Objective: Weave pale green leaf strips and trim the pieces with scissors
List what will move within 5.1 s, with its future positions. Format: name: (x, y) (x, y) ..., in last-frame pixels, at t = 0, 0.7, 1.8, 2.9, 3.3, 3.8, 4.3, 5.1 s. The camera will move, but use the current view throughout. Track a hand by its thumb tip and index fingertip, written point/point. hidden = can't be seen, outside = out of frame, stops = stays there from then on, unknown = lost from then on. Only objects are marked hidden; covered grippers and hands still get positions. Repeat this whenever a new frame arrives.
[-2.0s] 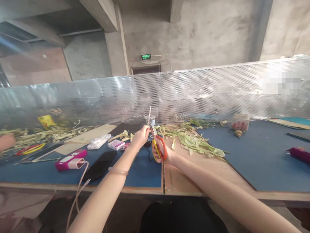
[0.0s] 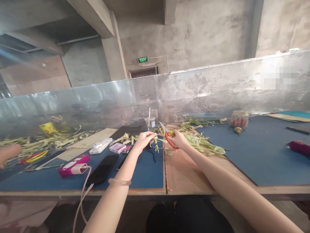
scissors with red and yellow handles: (169, 136) (164, 139) (162, 144) stops
pale green woven leaf piece: (154, 139) (143, 127) (145, 131) stops
left hand: (156, 135)/(158, 136) (140, 127)/(139, 123) (144, 129)/(142, 123) stops
right hand: (167, 137)/(173, 138) (162, 139)/(166, 140) (158, 145)/(164, 145) (158, 145)/(165, 146) stops

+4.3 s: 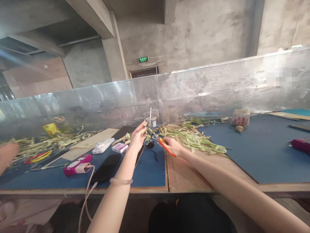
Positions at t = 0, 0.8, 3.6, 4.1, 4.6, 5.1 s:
scissors with red and yellow handles: (163, 143) (163, 143) (174, 148) stops
pale green woven leaf piece: (147, 129) (147, 130) (110, 129) (154, 142) (154, 137) (155, 132)
left hand: (146, 130)/(145, 123) (147, 131)/(145, 123) (102, 130)/(110, 130) (156, 137)/(160, 136) unknown

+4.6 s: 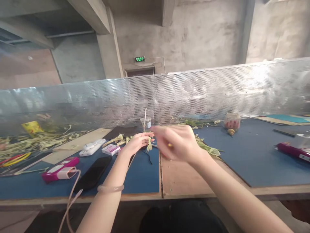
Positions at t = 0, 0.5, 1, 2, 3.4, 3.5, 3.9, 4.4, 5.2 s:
scissors with red and yellow handles: (168, 151) (167, 152) (167, 149) (171, 142) (167, 143) stops
right hand: (165, 152)/(156, 145) (167, 151)/(173, 151) (168, 150)/(177, 152) (167, 144)/(171, 139) (164, 147)/(168, 141) (164, 148)/(168, 141) (163, 148)/(168, 142) stops

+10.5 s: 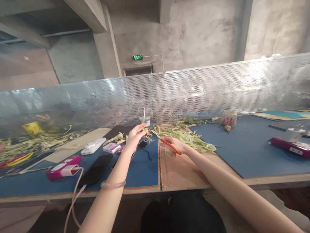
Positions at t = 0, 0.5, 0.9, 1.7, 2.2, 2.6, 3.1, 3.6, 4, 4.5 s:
right hand: (161, 146)/(167, 146) (161, 146)/(167, 146) (161, 146)/(166, 147) (161, 144)/(165, 145) (163, 140)/(168, 138) stops

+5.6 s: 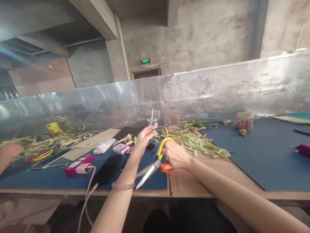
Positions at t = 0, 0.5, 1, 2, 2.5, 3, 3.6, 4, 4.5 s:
scissors with red and yellow handles: (159, 162) (174, 143) (173, 145) stops
left hand: (156, 134)/(155, 128) (153, 131)/(150, 124) stops
right hand: (160, 167)/(160, 153) (170, 143)/(176, 145) (169, 147)/(174, 146) (169, 147)/(175, 147) (169, 147)/(175, 146) (169, 147)/(175, 147) (168, 149)/(173, 147) (168, 149)/(174, 148) (168, 149)/(175, 148)

